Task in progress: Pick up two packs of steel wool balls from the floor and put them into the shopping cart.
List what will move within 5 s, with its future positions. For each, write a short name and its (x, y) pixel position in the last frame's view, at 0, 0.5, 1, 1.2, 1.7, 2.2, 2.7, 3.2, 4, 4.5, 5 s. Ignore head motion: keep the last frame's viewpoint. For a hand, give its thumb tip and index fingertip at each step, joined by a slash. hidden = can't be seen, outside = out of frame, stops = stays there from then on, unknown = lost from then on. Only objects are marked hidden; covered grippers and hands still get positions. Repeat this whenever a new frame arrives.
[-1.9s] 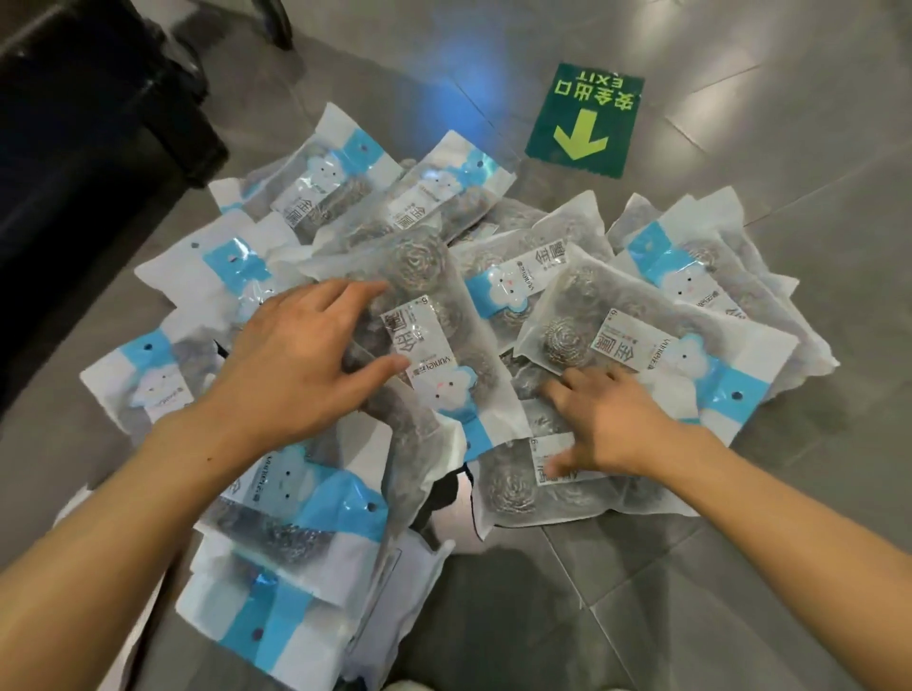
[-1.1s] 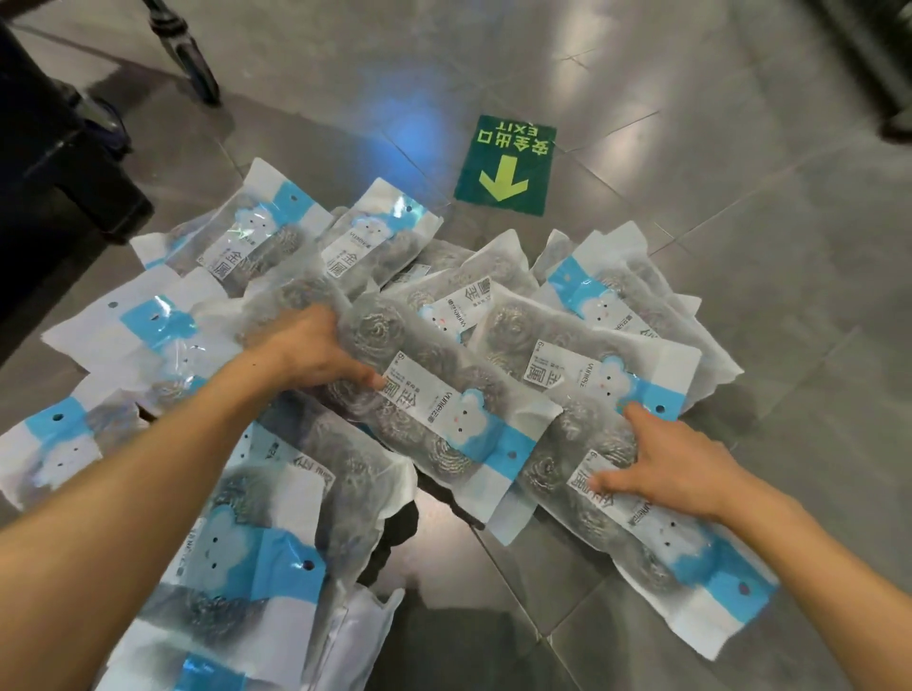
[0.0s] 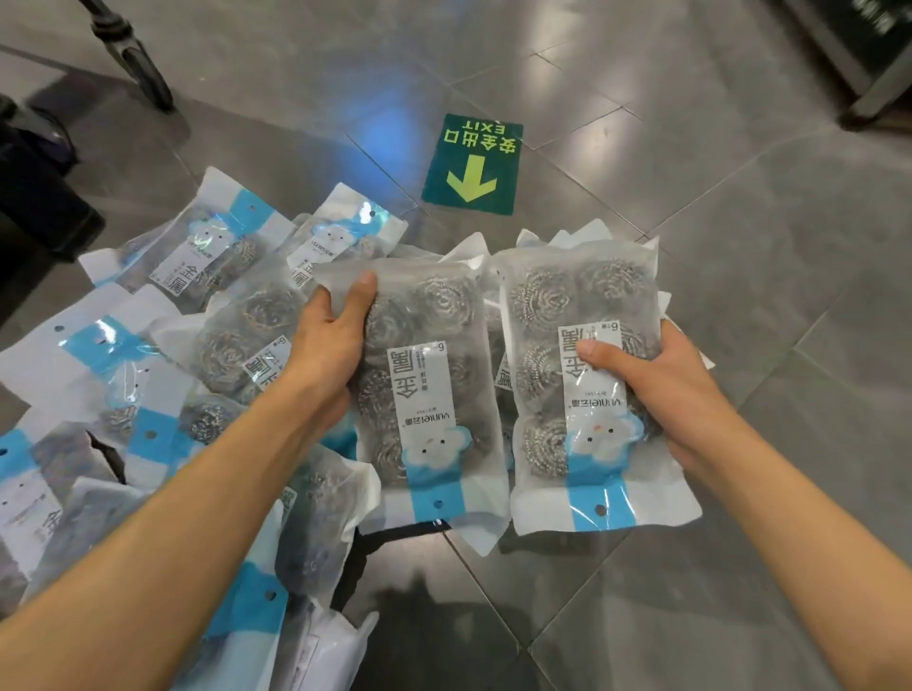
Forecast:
white and blue steel wool pack: (591, 388) outside hidden hidden hidden hidden hidden hidden hidden hidden hidden

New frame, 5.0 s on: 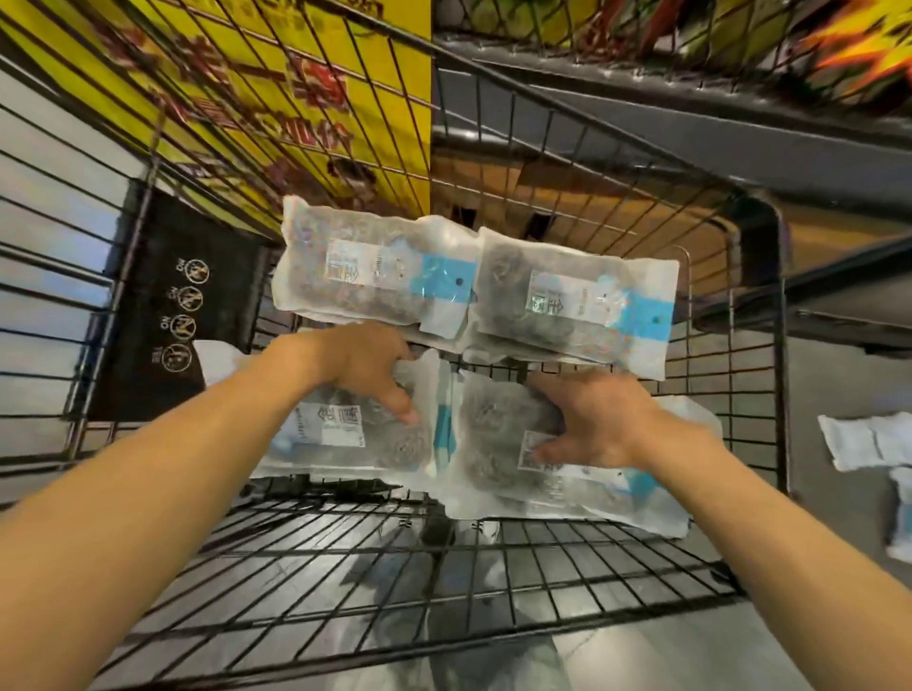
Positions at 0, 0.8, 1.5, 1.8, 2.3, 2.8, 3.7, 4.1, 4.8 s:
white and blue steel wool pack: (335, 423) (354, 505) (354, 505) hidden hidden hidden hidden hidden hidden
left hand: (420, 423)/(404, 397) (410, 361)/(406, 299) unknown
right hand: (533, 451)/(534, 393) (523, 399)/(560, 350) unknown

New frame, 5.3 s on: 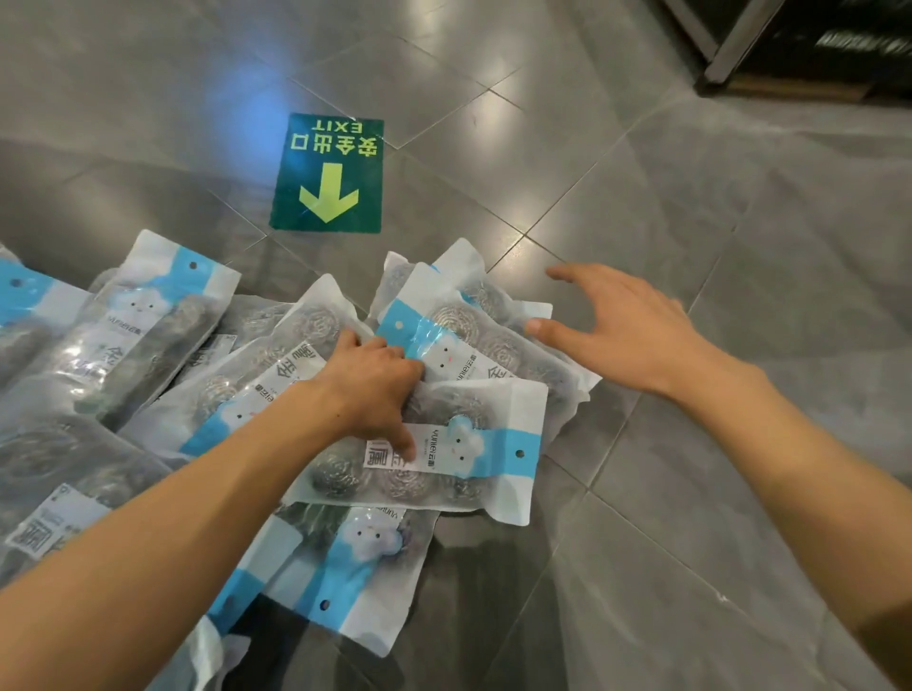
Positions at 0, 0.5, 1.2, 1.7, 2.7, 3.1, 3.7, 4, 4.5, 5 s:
white and blue steel wool pack: (420, 446) (342, 341) (288, 351) hidden hidden hidden hidden hidden hidden hidden
white and blue steel wool pack: (470, 353) (480, 380) (491, 378) outside hidden hidden hidden hidden hidden hidden
left hand: (417, 460)/(410, 385) (335, 404)/(306, 348) (292, 380)/(268, 344) unknown
right hand: (527, 318)/(547, 263) (489, 354)/(514, 305) (467, 384)/(497, 350) unknown

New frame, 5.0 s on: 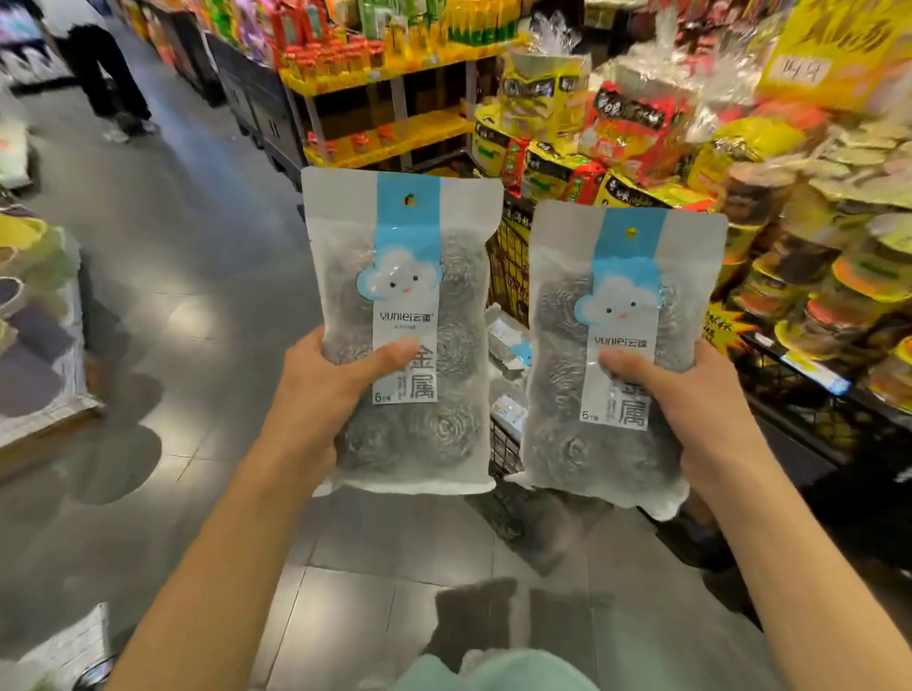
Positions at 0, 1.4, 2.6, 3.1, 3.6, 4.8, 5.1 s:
white and blue steel wool pack: (403, 332) (506, 261) (505, 326) (511, 294) hidden hidden hidden
white and blue steel wool pack: (617, 356) (564, 293) (552, 340) (557, 327) hidden hidden hidden
left hand: (417, 349)/(395, 325) (502, 270)/(502, 263) (506, 323)/(525, 315) (558, 290)/(577, 276) (767, 353)/(832, 323) unknown
right hand: (603, 355)/(623, 325) (559, 315)/(589, 315) (569, 357)/(598, 349) (611, 307)/(665, 318) (842, 478)/outside unknown

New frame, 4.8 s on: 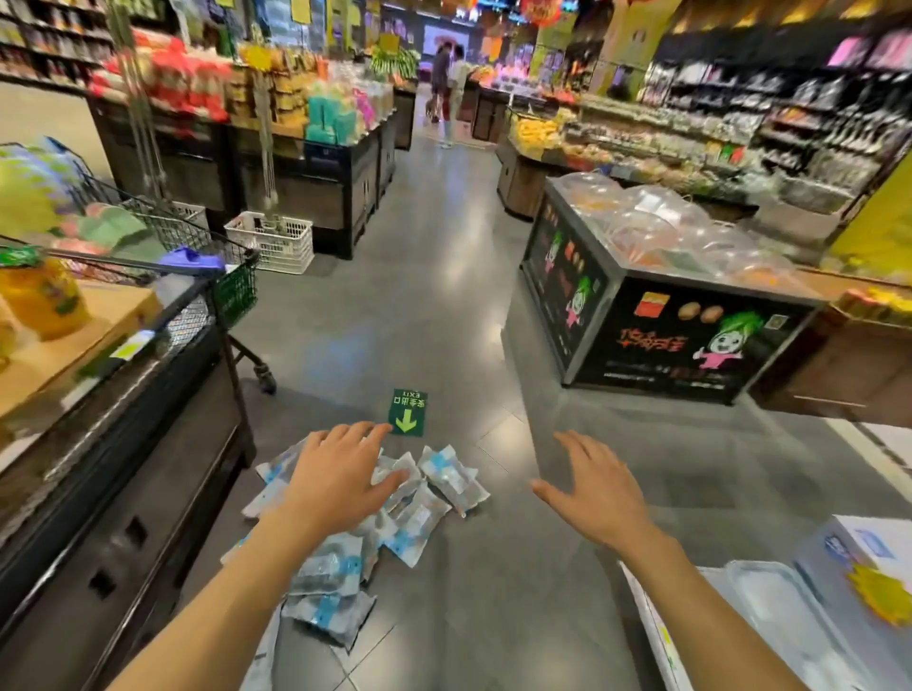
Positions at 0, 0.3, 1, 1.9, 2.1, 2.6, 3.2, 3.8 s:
white and blue steel wool pack: (413, 526) (413, 526) (413, 526) (413, 526) (413, 526) (419, 527) (427, 501) (416, 375)
white and blue steel wool pack: (453, 479) (453, 479) (453, 479) (453, 479) (452, 479) (456, 481) (463, 465) (482, 359)
left hand: (409, 467)/(386, 428) (449, 387)/(430, 362) (443, 365)/(431, 356) (424, 490)/(416, 481) (423, 494)/(414, 483) (432, 520)/(413, 508) (435, 491)/(422, 481) (426, 364)/(408, 358)
right hand: (528, 476)/(556, 429) (537, 395)/(555, 367) (485, 371)/(494, 358) (452, 471)/(462, 458) (450, 481)/(463, 471) (452, 483)/(457, 480) (462, 464)/(464, 467) (479, 359)/(483, 355)

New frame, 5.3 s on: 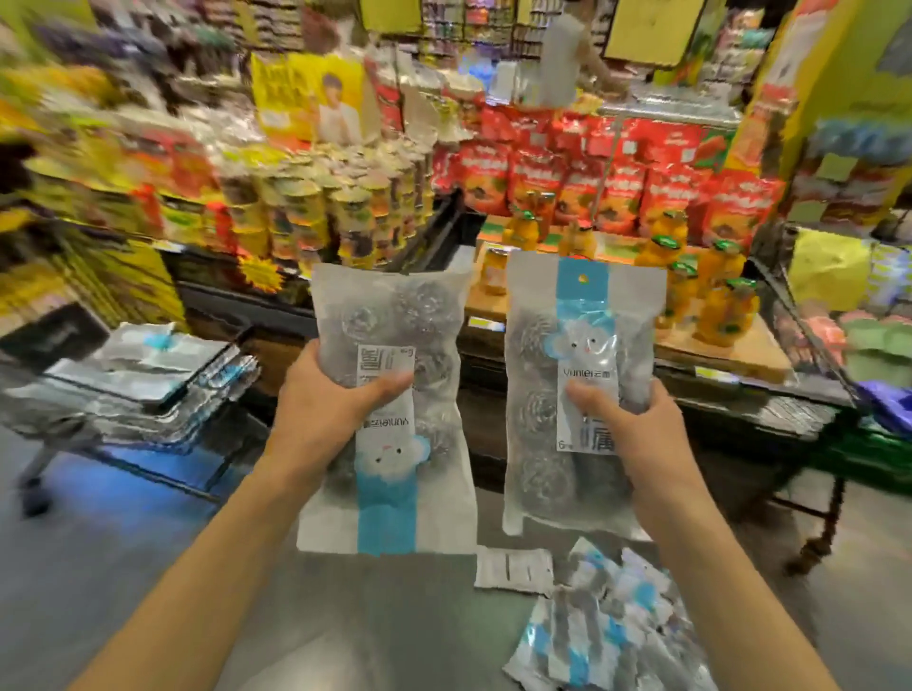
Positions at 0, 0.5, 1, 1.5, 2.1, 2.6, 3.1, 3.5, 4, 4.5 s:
white and blue steel wool pack: (388, 410) outside outside outside (19, 259) (74, 306) (103, 317) (125, 326) (98, 316) (98, 316)
white and blue steel wool pack: (581, 395) (146, 322) (57, 274) (51, 248) (146, 287) (195, 349) stops
left hand: (415, 377)/(370, 347) outside outside outside (46, 262)/(45, 253) (92, 311)/(96, 296) (108, 326)/(133, 315) (137, 326)/(162, 318) (109, 256)/(128, 235) (58, 221)/(89, 188)
right hand: (570, 384)/(592, 361) (93, 309)/(127, 288) (13, 263)/(32, 247) (6, 233)/(37, 224) (109, 277)/(137, 269) (169, 339)/(186, 329) (180, 326)/(199, 315) (182, 326)/(201, 312) (141, 266)/(175, 252) (50, 225)/(109, 218)

